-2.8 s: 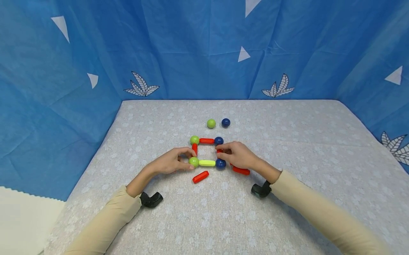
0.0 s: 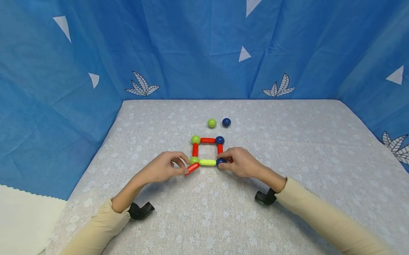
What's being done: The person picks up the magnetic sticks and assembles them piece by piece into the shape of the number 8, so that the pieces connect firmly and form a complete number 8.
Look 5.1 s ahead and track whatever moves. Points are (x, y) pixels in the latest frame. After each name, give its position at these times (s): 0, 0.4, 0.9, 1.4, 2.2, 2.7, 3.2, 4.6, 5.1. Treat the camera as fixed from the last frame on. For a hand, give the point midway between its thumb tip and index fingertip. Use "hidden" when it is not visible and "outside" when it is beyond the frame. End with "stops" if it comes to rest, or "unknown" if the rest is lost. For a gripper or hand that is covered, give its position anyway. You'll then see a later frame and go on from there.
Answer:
green magnetic ball: (212, 123) (212, 123) (212, 123) (212, 123) (212, 123) (212, 123) (212, 123) (211, 123) (200, 135)
left hand: (187, 171) (182, 171) (182, 171) (195, 177) (194, 175) (199, 143) (211, 118) (211, 122) (201, 134)

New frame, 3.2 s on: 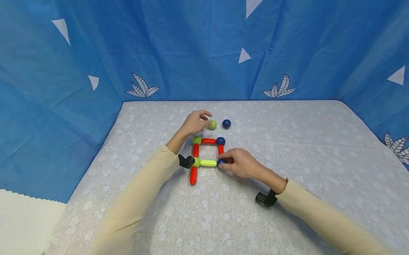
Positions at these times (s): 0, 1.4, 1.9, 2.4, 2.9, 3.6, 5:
green magnetic ball: (212, 125) (211, 125) (200, 137) (193, 156) (189, 183) (189, 188) (192, 189)
left hand: (211, 119) (211, 123) (201, 136) (193, 156) (188, 183) (189, 188) (192, 190)

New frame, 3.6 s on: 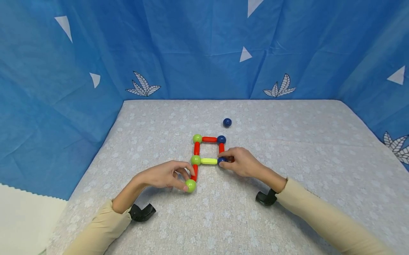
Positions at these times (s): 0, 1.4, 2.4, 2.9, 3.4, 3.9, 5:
red magnetic stick: hidden hidden (242, 170) (243, 171) (242, 171) (230, 180) (207, 190)
right hand: (218, 162) (218, 163) (241, 167) (246, 174) (246, 173) (233, 184) (209, 193)

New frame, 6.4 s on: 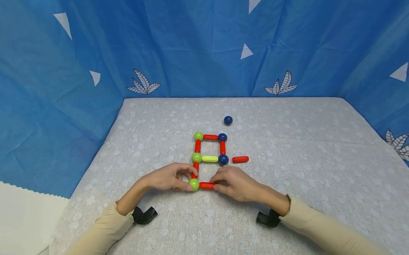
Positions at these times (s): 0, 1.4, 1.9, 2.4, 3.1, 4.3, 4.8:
blue magnetic ball: (228, 120) (227, 120) (226, 120) (226, 121) (227, 126) (224, 173) (223, 185)
right hand: (211, 189) (227, 119) (226, 119) (227, 119) (227, 125) (225, 175) (223, 186)

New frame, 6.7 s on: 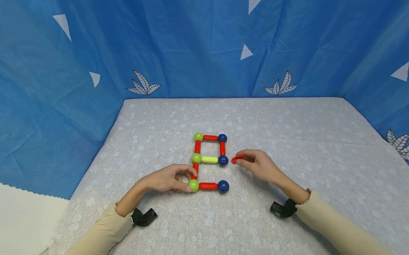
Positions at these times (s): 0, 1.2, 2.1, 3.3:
red magnetic stick: (238, 159) (238, 164) (228, 170) hidden
right hand: (236, 161) (235, 164) (224, 172) unknown

